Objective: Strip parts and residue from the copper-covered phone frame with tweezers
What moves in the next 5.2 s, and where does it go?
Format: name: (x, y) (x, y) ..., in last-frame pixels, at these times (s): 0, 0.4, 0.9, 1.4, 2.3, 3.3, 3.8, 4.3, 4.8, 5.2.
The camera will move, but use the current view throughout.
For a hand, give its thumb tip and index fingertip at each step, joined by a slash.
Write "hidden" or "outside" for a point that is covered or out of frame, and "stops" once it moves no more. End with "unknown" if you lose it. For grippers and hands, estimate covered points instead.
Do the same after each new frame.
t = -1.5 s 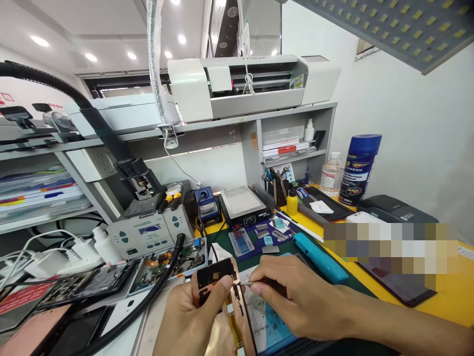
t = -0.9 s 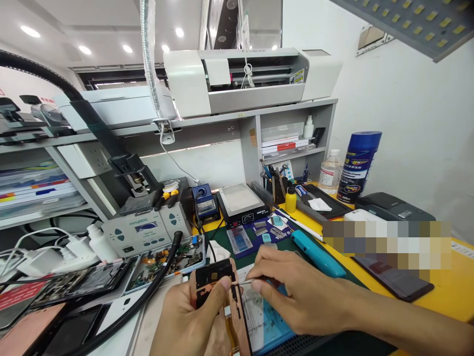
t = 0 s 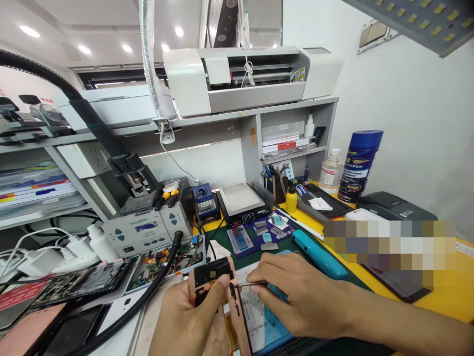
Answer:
left hand: (240, 275)/(234, 290) (234, 273)/(227, 296) (235, 273)/(228, 298) (235, 272)/(222, 304) (233, 273)/(229, 296) (231, 273)/(228, 279) (234, 275)/(222, 288) (232, 274)/(219, 292) (236, 276)/(237, 271) (239, 277)/(233, 300)
right hand: (258, 289)/(250, 292) (258, 285)/(250, 289) (256, 284)/(252, 289) (258, 287)/(251, 292) (258, 282)/(245, 280) (258, 286)/(246, 285) (258, 284)/(252, 288) (257, 284)/(252, 287) stops

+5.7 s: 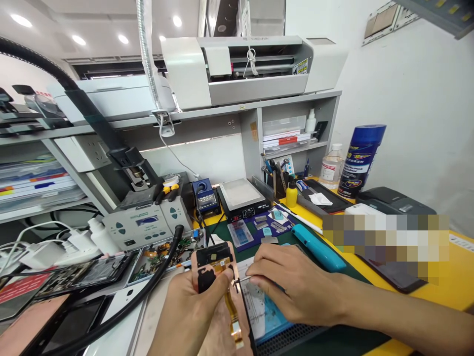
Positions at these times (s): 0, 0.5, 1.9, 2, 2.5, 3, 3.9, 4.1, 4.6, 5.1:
copper-covered phone frame: (221, 301) (223, 300) (221, 300) (220, 301) (222, 299) (221, 298) (226, 291) (222, 292) stops
left hand: (238, 268)/(222, 298) (241, 271)/(233, 298) (235, 268)/(224, 294) (233, 267)/(216, 297) (238, 269)/(221, 299) (235, 268)/(214, 300) (240, 262)/(241, 261) (236, 263)/(240, 265) (237, 266)/(235, 281) (237, 266)/(232, 289)
right hand: (257, 279)/(252, 283) (257, 276)/(259, 289) (259, 277)/(252, 281) (259, 277)/(251, 279) (264, 273)/(259, 284) (259, 279)/(252, 285) (262, 273)/(255, 281) (260, 274)/(254, 281) (258, 279)/(246, 272) (257, 278)/(251, 282)

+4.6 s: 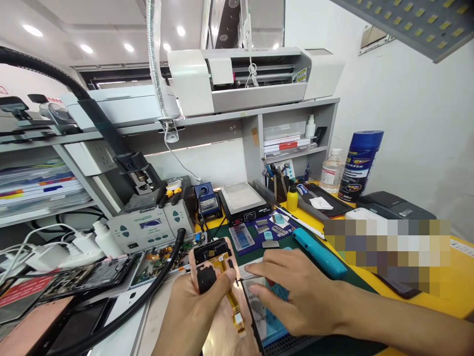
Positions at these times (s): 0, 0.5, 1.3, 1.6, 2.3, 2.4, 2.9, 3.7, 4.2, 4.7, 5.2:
copper-covered phone frame: (223, 297) (223, 297) (223, 297) (223, 297) (223, 296) (222, 296) (223, 297) (223, 286) (221, 291) stops
left hand: (239, 269)/(237, 284) (239, 269)/(234, 291) (239, 270)/(223, 298) (238, 270)/(231, 296) (239, 269)/(227, 295) (239, 268)/(226, 297) (239, 269)/(231, 294) (243, 268)/(244, 259) (241, 267)/(247, 265) (244, 272)/(247, 268) (244, 274)/(246, 273)
right hand: (259, 282)/(248, 275) (258, 281)/(252, 285) (259, 280)/(254, 285) (260, 282)/(255, 285) (263, 282)/(249, 282) (267, 281)/(253, 285) (265, 284)/(250, 283) (259, 279)/(246, 278) (258, 282)/(255, 294) (254, 291)/(261, 305) (251, 291)/(257, 300)

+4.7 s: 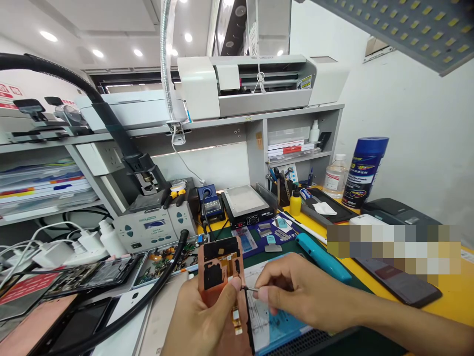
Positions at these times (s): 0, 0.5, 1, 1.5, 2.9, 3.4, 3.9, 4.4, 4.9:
left hand: (249, 276)/(251, 272) (249, 277)/(251, 277) (250, 278)/(252, 274) (250, 279)/(247, 277) (249, 277)/(251, 269) (249, 277)/(248, 278) (249, 276)/(250, 270) (249, 275)/(250, 269) (248, 273)/(249, 285)
right hand: (258, 295)/(265, 310) (255, 295)/(261, 304) (268, 293)/(258, 304) (268, 293)/(258, 303) (260, 297)/(264, 313) (264, 296)/(263, 304) (264, 296)/(263, 306) (267, 300)/(256, 305) (267, 294)/(255, 304)

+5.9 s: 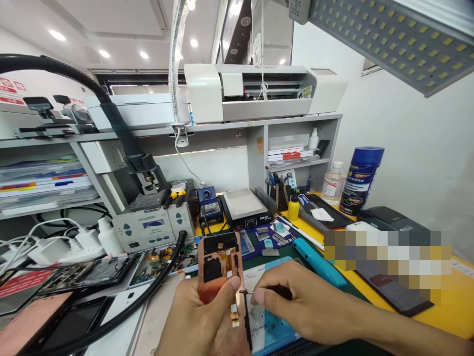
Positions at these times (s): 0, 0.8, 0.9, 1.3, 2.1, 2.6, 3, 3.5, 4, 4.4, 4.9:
copper-covered phone frame: (224, 292) (224, 293) (224, 293) (223, 293) (222, 292) (219, 291) (219, 290) (221, 292) (219, 289) (221, 280) (222, 282)
metal tweezers: (256, 294) (258, 293) (257, 294) (257, 294) (253, 289) (251, 286) (253, 288) (254, 291) (252, 285) (254, 282) (255, 290)
left hand: (249, 275)/(256, 289) (251, 281)/(255, 293) (250, 280)/(252, 302) (248, 278)/(253, 294) (244, 275)/(238, 311) (242, 274)/(239, 303) (241, 271)/(228, 310) (243, 277)/(230, 310) (238, 269)/(243, 279) (242, 269)/(243, 266) (241, 275)/(244, 294)
right hand: (259, 295)/(279, 318) (256, 298)/(265, 315) (258, 295)/(266, 312) (264, 297)/(259, 304) (263, 291)/(258, 293) (262, 290)/(253, 291) (268, 288)/(254, 297) (262, 293)/(257, 300) (270, 282)/(254, 288) (267, 283)/(254, 287) (264, 295)/(253, 298)

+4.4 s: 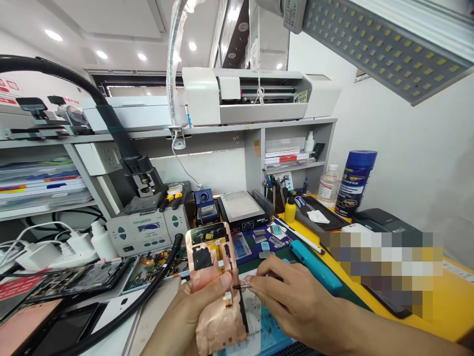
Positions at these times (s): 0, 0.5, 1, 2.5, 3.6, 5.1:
metal tweezers: (250, 286) (251, 293) (252, 294) (247, 287) (250, 295) (245, 299)
left hand: (238, 272)/(239, 269) (237, 279)/(239, 298) (240, 283)/(237, 310) (238, 282)/(233, 310) (237, 280)/(233, 306) (236, 275)/(229, 304)
right hand: (263, 286)/(250, 291) (260, 298)/(249, 302) (256, 295)/(260, 314) (265, 293)/(253, 299) (258, 300)/(250, 302) (264, 302)/(246, 303)

